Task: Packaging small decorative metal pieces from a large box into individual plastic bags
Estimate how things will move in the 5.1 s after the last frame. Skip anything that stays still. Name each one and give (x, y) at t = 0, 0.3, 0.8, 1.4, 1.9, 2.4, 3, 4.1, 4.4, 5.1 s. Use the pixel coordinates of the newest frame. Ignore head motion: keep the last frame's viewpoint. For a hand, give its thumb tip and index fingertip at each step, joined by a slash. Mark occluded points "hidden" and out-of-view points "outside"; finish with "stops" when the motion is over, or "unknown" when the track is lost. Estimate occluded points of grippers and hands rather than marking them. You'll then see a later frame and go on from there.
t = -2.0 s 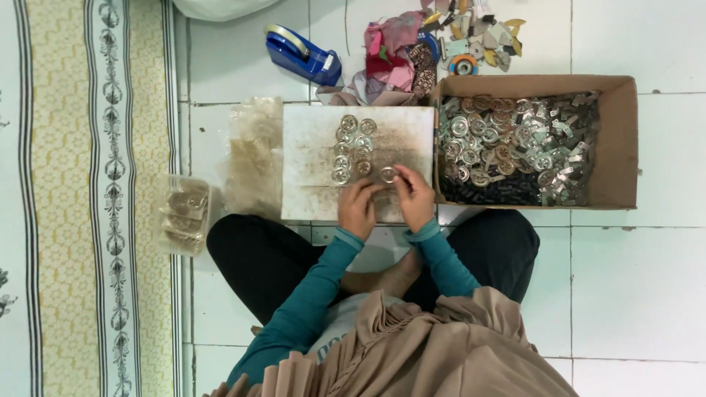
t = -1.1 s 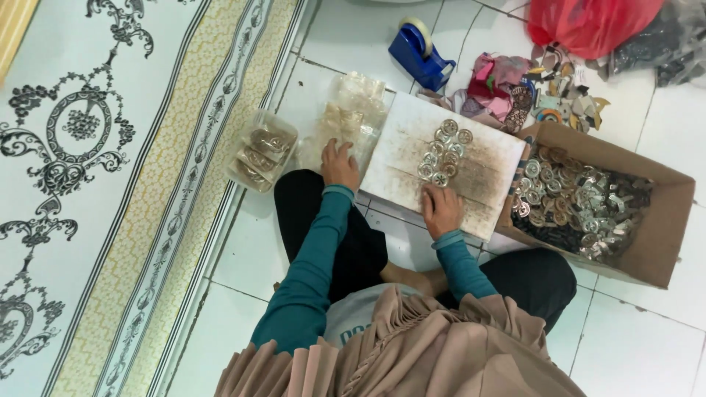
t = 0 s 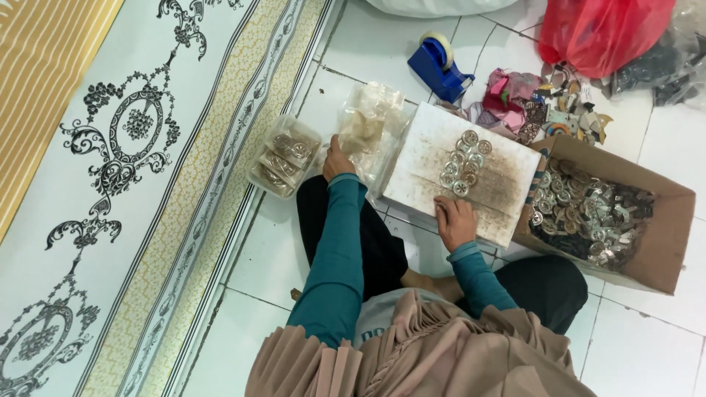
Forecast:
clear plastic bag: (362, 149) (361, 150) (397, 161) (432, 193) (436, 221) (440, 215) (445, 223) (446, 225) (448, 213) (429, 205)
left hand: (339, 157)/(332, 135) (342, 147)/(342, 142) (367, 140)/(362, 147) (422, 186)/(410, 168) (448, 214)/(437, 189) (433, 203)/(438, 192) (444, 209)/(436, 203) (437, 211)/(441, 210) (427, 203)/(438, 211) (411, 208)/(424, 199)
right hand: (436, 207)/(437, 199) (436, 207)/(436, 198) (428, 196)/(444, 173) (441, 206)/(441, 209) (428, 229)/(432, 232) (450, 217)/(445, 222) (458, 217)/(455, 219) (452, 225)/(454, 222) (467, 214)/(470, 207) (459, 190)/(468, 189)

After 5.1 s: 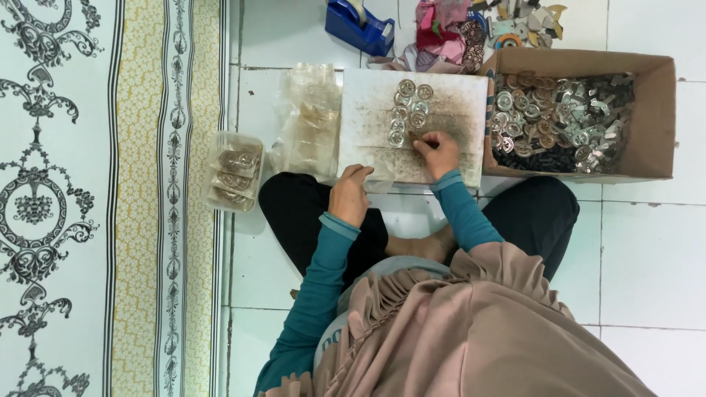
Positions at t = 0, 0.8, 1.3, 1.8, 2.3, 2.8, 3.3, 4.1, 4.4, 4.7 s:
clear plastic bag: (378, 173) (382, 170) (386, 162) (385, 159) (382, 145) (370, 145) (383, 119) (381, 114) (405, 122) (391, 122)
round metal ornament: (416, 137) (382, 162) hidden hidden hidden hidden hidden hidden hidden hidden
round metal ornament: (417, 135) (383, 163) hidden hidden hidden hidden hidden hidden hidden hidden
round metal ornament: (396, 138) (396, 138) (396, 138) (400, 128) (401, 123) (359, 165) hidden hidden hidden hidden
round metal ornament: (417, 119) (417, 119) (417, 119) (417, 119) (417, 119) (417, 119) (417, 119) (420, 110) (425, 110) (431, 109)
left hand: (361, 182)/(371, 168) (366, 157)/(382, 145) (362, 159)/(382, 142) (347, 163)/(372, 137) (351, 147)/(370, 127) (350, 133)/(367, 115) (349, 123)/(367, 97) (351, 123)/(368, 95) (372, 128)/(395, 99) (364, 124)/(381, 102)
right hand: (413, 144)/(423, 140) (387, 164)/(395, 157) (403, 137)/(405, 130) (399, 138)/(408, 118) (408, 129)/(411, 120) (362, 142)/(363, 125) (434, 98)/(435, 88) (416, 118)/(420, 102) (414, 115)/(423, 103) (431, 114)/(442, 105)

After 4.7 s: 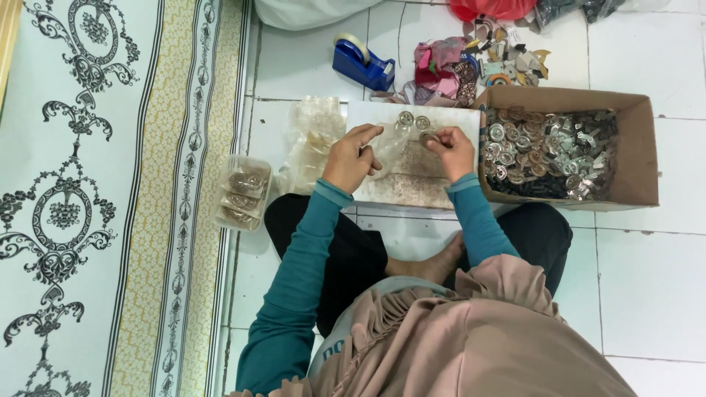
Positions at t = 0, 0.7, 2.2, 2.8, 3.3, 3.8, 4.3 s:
clear plastic bag: (389, 146) (387, 157) (375, 129) (375, 125) (365, 124) (387, 117) (399, 120)
round metal ornament: (427, 138) (382, 143) hidden hidden hidden hidden hidden
round metal ornament: (428, 137) (386, 143) hidden hidden hidden hidden hidden
round metal ornament: hidden hidden (400, 126) (404, 111) hidden hidden hidden
left hand: (365, 147)/(380, 128) (366, 146)/(381, 127) (347, 132)/(361, 112) (350, 128)/(364, 109) (339, 125)/(352, 104) (357, 120)/(376, 90) (371, 119)/(391, 94)
right hand: (427, 142)/(437, 134) (391, 143)/(389, 134) (399, 132)/(401, 119) (403, 111)/(409, 105) (373, 102)/(376, 93) (398, 148)/(405, 126) (420, 123)/(426, 115)

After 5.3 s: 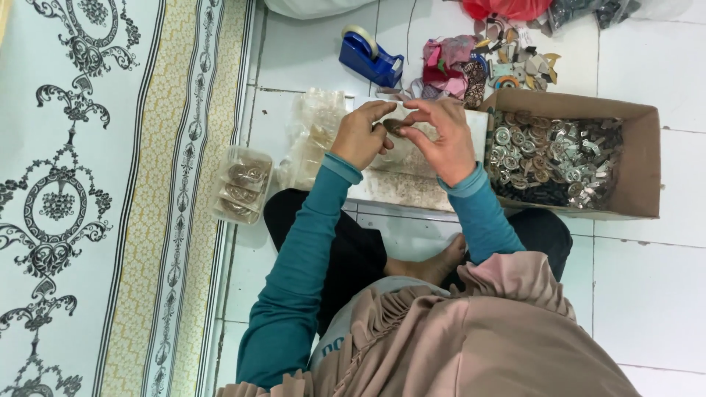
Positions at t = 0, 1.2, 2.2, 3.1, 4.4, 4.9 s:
clear plastic bag: (395, 138) (394, 129) (391, 180) (427, 110) (399, 178) (401, 182)
left hand: (379, 125)/(392, 104) (391, 190)/(395, 175) (406, 203)/(400, 187) (394, 141)/(393, 130) (383, 167)/(394, 148) (393, 178)/(394, 157)
right hand: (398, 129)/(406, 103) (450, 104)/(464, 77) (400, 196)/(404, 187) (435, 136)/(433, 125) (411, 158)/(412, 137) (408, 177)/(405, 158)

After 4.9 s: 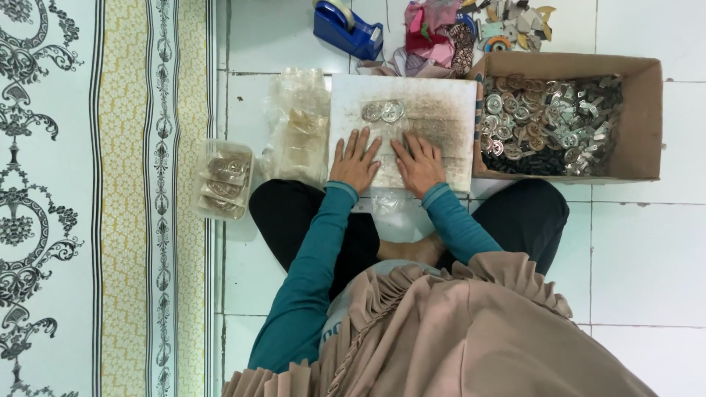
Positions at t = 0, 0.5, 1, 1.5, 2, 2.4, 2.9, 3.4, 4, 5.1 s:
clear plastic bag: (389, 165) (387, 164) (386, 165) (385, 165) (386, 168) (384, 149) (381, 138) stops
left hand: (380, 162)/(380, 139) (384, 162)/(382, 137) (388, 159)/(383, 135) (385, 157)/(383, 133) (365, 196)/(384, 177) (370, 162)/(371, 160) (364, 164)/(358, 145) (379, 168)/(380, 148) (395, 174)/(384, 141) (378, 167)/(382, 158)
right hand: (397, 160)/(391, 139) (397, 155)/(394, 134) (387, 153)/(387, 129) (406, 193)/(389, 176) (403, 194)/(390, 176) (399, 163)/(404, 155) (401, 148)/(413, 126) (399, 154)/(398, 142) (379, 162)/(379, 137) (376, 175)/(385, 136)

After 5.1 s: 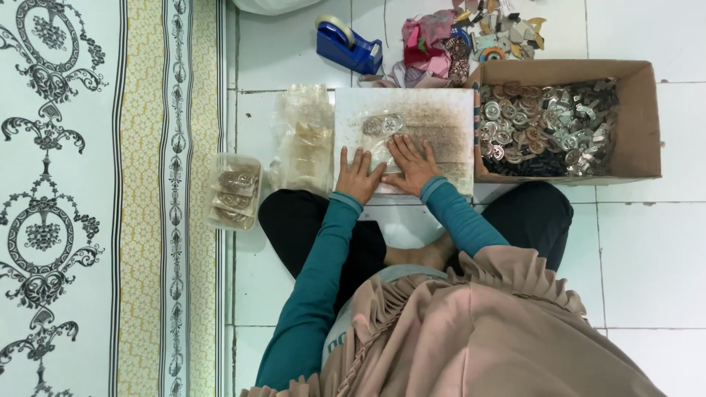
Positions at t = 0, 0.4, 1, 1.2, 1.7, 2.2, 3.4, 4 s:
left hand: (382, 172)/(385, 163) (383, 173)/(384, 170) (378, 161)/(374, 159) (378, 156)/(373, 157) (387, 170)/(389, 157) (380, 161)/(384, 157) (373, 148)/(363, 129) (396, 162)/(391, 137)
right hand: (380, 179)/(387, 142) (392, 173)/(386, 152) (402, 156)/(408, 156) (401, 157)/(412, 158) (402, 158)/(407, 143) (396, 165)/(399, 143) (400, 133)/(408, 137) (397, 131)/(409, 134)

